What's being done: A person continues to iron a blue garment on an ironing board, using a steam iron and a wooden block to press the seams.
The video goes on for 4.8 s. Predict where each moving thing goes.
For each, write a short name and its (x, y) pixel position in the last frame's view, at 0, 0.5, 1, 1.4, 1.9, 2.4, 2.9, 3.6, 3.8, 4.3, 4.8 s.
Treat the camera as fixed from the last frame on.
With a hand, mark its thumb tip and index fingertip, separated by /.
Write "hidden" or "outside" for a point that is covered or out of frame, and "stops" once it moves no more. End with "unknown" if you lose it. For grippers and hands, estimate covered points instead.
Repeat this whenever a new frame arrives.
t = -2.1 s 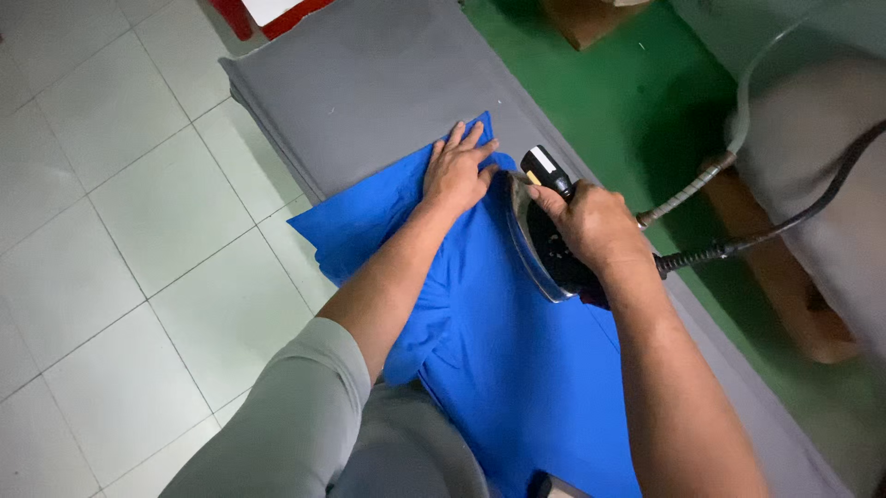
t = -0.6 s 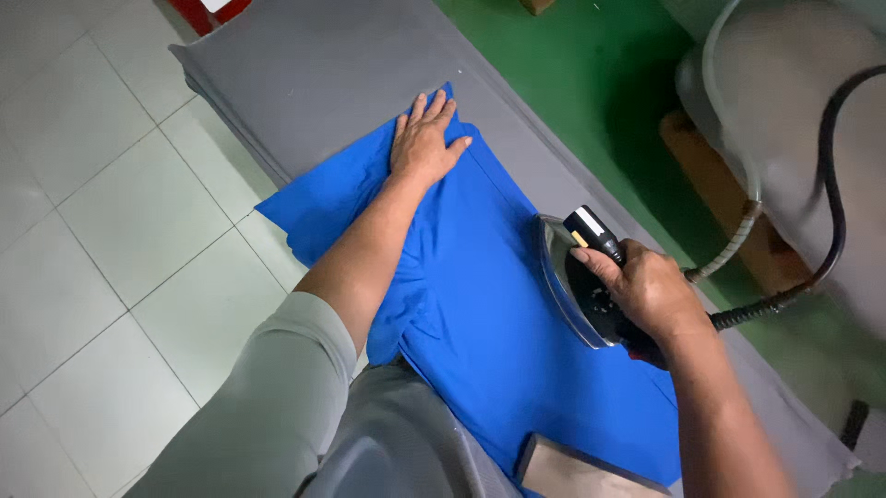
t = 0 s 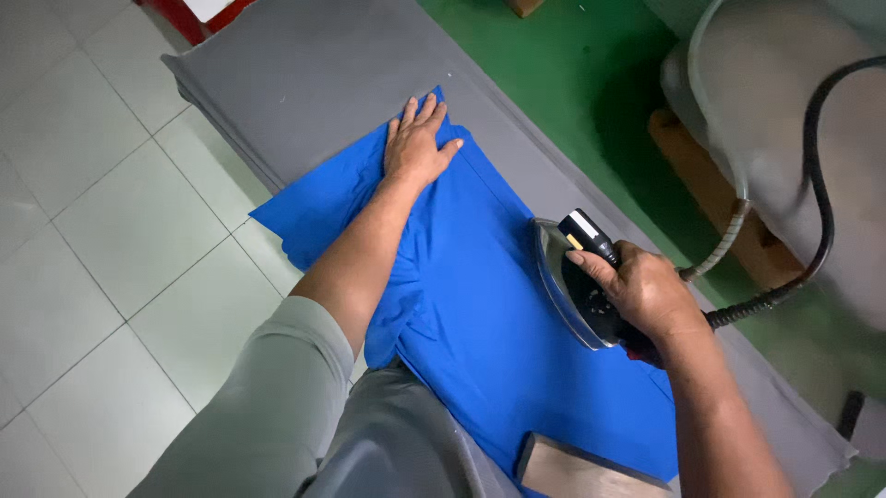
black steam iron: (592, 295) (593, 294) (544, 241) (522, 211) (502, 187) (492, 171) (552, 253) (604, 323) (617, 335) (636, 354) (600, 313)
left hand: (461, 146)/(444, 110) (462, 145)/(445, 110) (462, 147)/(446, 110) (462, 143)/(446, 111) (443, 145)/(447, 111) (438, 146)/(436, 100) (457, 143)/(445, 111) stops
right hand: (575, 260)/(606, 282) (577, 257)/(608, 285) (528, 199)/(561, 222) (499, 163)/(532, 185) (480, 136)/(513, 156) (467, 117)/(503, 144) (542, 213)/(573, 236) (586, 302)/(620, 321) (611, 310)/(639, 331) (629, 328)/(658, 350) (583, 283)/(612, 305)

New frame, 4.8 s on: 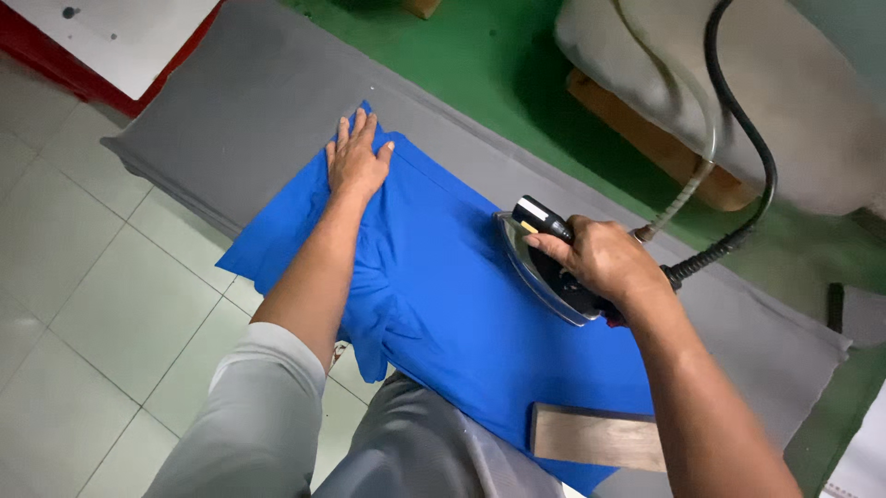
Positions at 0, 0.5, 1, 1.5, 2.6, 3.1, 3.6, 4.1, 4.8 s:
black steam iron: (561, 271) (538, 252) (521, 241) (506, 232) (616, 319) (528, 309) (486, 301) (550, 287) (478, 215)
right hand: (536, 246)/(572, 260) (509, 224)/(547, 238) (492, 210)/(529, 224) (475, 199)/(513, 215) (605, 295)/(639, 317) (502, 285)/(532, 297) (444, 273)/(480, 293) (530, 247)/(561, 276) (438, 174)/(478, 198)

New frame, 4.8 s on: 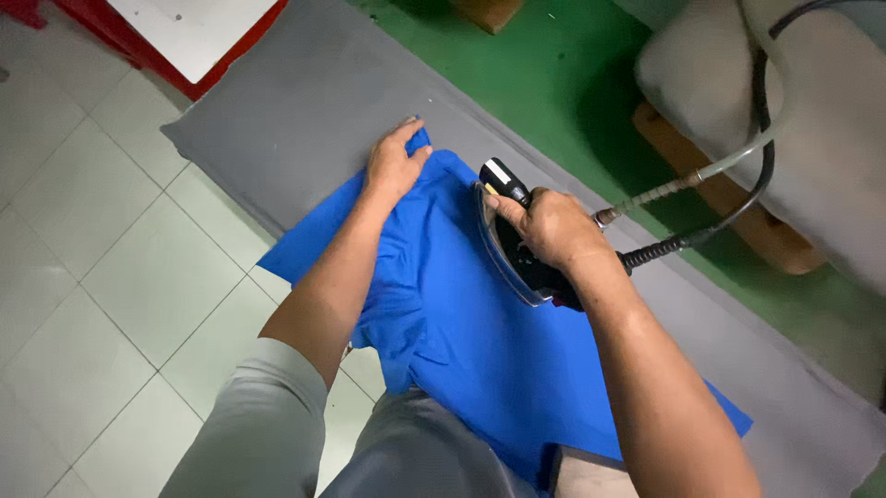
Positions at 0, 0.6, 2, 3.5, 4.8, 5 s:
black steam iron: (526, 248) (513, 230) (518, 230) (551, 258) (514, 215) (503, 206)
left hand: (437, 147)/(429, 119) (404, 191)/(364, 169) (456, 179)/(463, 159) (476, 192)/(467, 160) (448, 179)/(454, 154) (440, 179)/(439, 137)
right hand: (492, 203)/(527, 229) (481, 187)/(517, 210) (489, 188)/(531, 213) (527, 219)/(565, 243) (485, 166)/(523, 190) (471, 158)/(510, 181)

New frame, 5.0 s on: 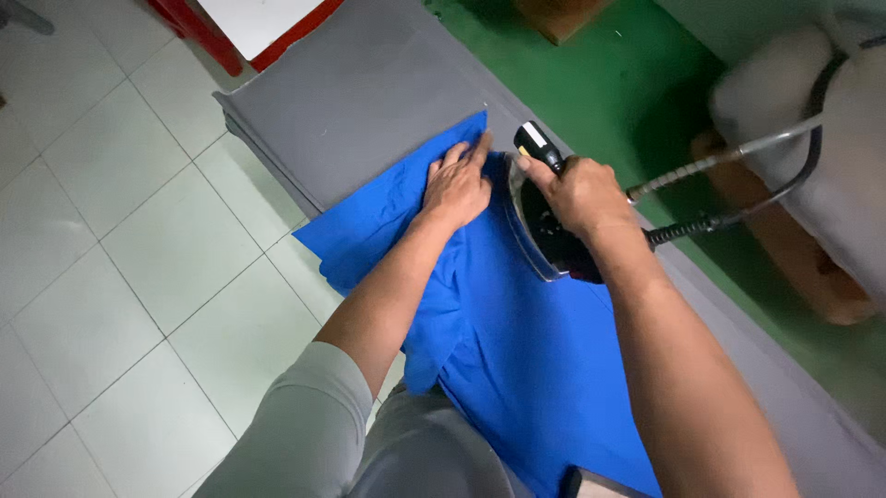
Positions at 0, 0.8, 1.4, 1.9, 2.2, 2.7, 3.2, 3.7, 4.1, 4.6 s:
black steam iron: (550, 221) (555, 238) (599, 287) (642, 337) (665, 362) (693, 393) (716, 410) (705, 410) (709, 432) outside
left hand: (484, 185)/(488, 143) (477, 178)/(476, 125) (474, 175)/(486, 145) (471, 175)/(483, 143) (473, 175)/(483, 145) (472, 172)/(483, 143) (472, 170)/(481, 141) (474, 171)/(483, 142) (474, 170)/(489, 137) (476, 170)/(492, 135)
right hand: (526, 170)/(558, 197) (525, 192)/(564, 211) (576, 252)/(613, 272) (629, 305)/(661, 329) (660, 332)/(688, 360) (702, 357)/(721, 388) (741, 362)/(741, 408) (723, 372)/(734, 406) (739, 390)/(742, 429) outside

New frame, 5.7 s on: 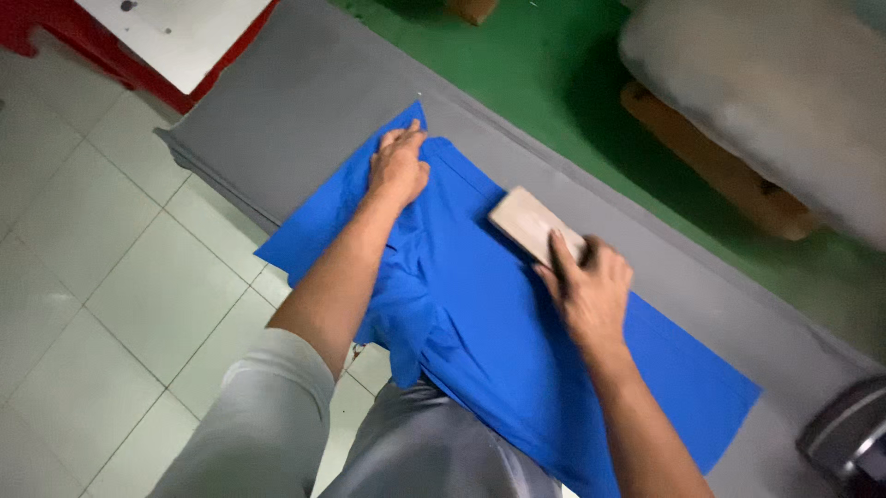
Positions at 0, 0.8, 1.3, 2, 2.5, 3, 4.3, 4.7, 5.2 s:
black steam iron: (850, 445) (850, 445) (850, 445) outside (661, 339) (611, 310) (659, 329) (632, 319) (622, 299)
wooden block: (543, 235) (494, 191) stops
left hand: (425, 168)/(429, 136) (412, 168)/(423, 134) (595, 423)/(607, 360) (741, 468)/(739, 400) outside/(753, 460) (746, 459)/(750, 428) (743, 466)/(732, 455) (781, 481)/(789, 422) (764, 452)/(795, 430)
right hand: (544, 274)/(555, 243) (547, 259)/(586, 229) (659, 386)/(731, 371) outside (672, 306)/(687, 330) (593, 270)/(623, 296) (652, 289)/(679, 318) (617, 293)/(650, 306) (600, 275)/(635, 286)

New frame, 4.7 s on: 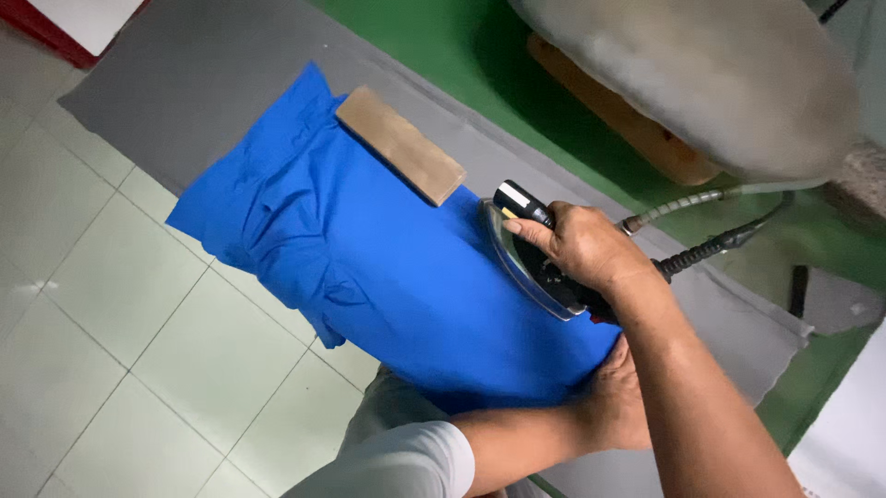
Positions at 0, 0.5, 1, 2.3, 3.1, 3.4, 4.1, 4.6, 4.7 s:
black steam iron: (541, 263) (532, 244) (555, 258) (599, 280) (641, 320) (643, 320) stops
left hand: (684, 417)/(695, 359) (667, 388)/(694, 364) (682, 418)/(665, 350) (610, 454)/(621, 381) (580, 361)/(577, 291) (580, 359)/(576, 289) (379, 165)/(408, 115) stops
right hand: (510, 230)/(552, 246) (493, 213)/(538, 227) (524, 225)/(568, 243) (582, 240)/(612, 263) (651, 271)/(671, 309) (651, 274)/(670, 311) (649, 282)/(671, 320) (649, 291)/(670, 327) (644, 289)/(667, 324)

